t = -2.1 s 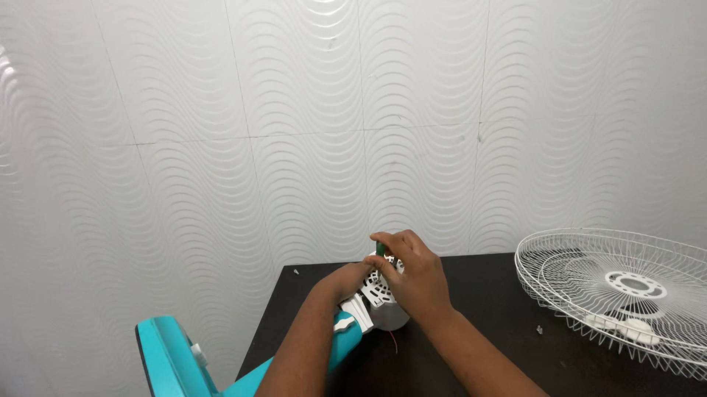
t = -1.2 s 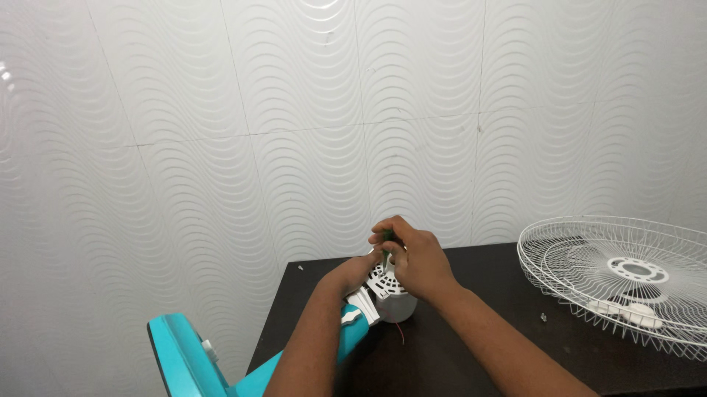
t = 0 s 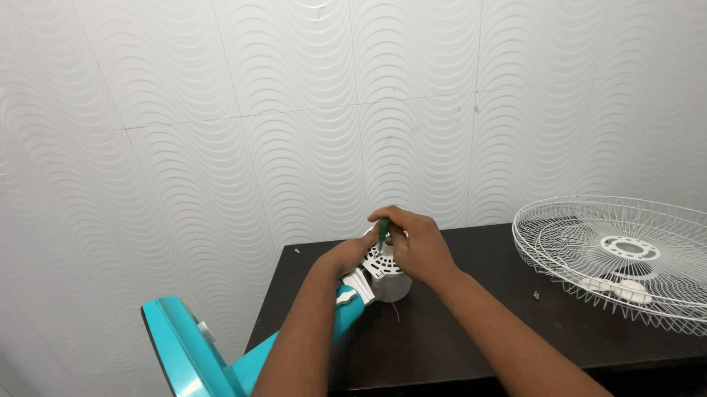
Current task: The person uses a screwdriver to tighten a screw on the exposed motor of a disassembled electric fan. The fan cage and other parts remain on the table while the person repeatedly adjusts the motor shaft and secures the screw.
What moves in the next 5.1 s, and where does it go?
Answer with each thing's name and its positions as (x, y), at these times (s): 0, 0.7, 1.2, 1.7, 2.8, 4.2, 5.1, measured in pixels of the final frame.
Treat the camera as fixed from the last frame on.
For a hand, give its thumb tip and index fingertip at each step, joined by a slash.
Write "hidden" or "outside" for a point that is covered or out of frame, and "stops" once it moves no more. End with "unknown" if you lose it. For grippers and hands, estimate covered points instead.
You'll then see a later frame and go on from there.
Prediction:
teal fan body with white motor: (254, 362) (248, 370) (254, 383) (250, 374) (271, 340) (276, 335) (277, 336)
green-handled screwdriver: (382, 232) hidden hidden hidden (438, 302) (442, 325) (441, 322)
left hand: (378, 228)/(378, 255) (378, 235)/(383, 259) (385, 244)/(377, 262) (385, 240)/(380, 270) (428, 279)/(400, 252) (414, 284)/(384, 241) (415, 283)/(384, 241)
right hand: (398, 234)/(374, 219) (364, 370)/(370, 340) outside (441, 346)/(423, 353) (422, 292)/(428, 287) (430, 316)/(433, 322) (428, 312)/(430, 312)

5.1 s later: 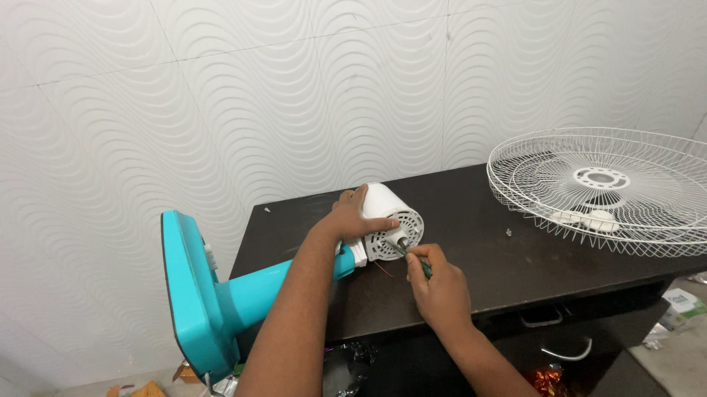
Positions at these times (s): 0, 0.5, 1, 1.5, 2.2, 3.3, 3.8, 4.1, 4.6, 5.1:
green-handled screwdriver: (422, 265) (419, 265) (415, 267) (393, 276) (414, 263) stops
left hand: (396, 229)/(362, 189) (396, 229)/(362, 189) (397, 220)/(362, 187) (397, 221)/(361, 189) (397, 221)/(362, 188) (397, 221)/(362, 187) (395, 217)/(362, 186) (386, 204)/(360, 188) (390, 210)/(350, 195) (388, 206)/(347, 196)
right hand: (409, 256)/(411, 256) (407, 260)/(411, 260) (408, 258)/(418, 267) (387, 276)/(389, 271) (402, 256)/(409, 252) (401, 257)/(409, 255) stops

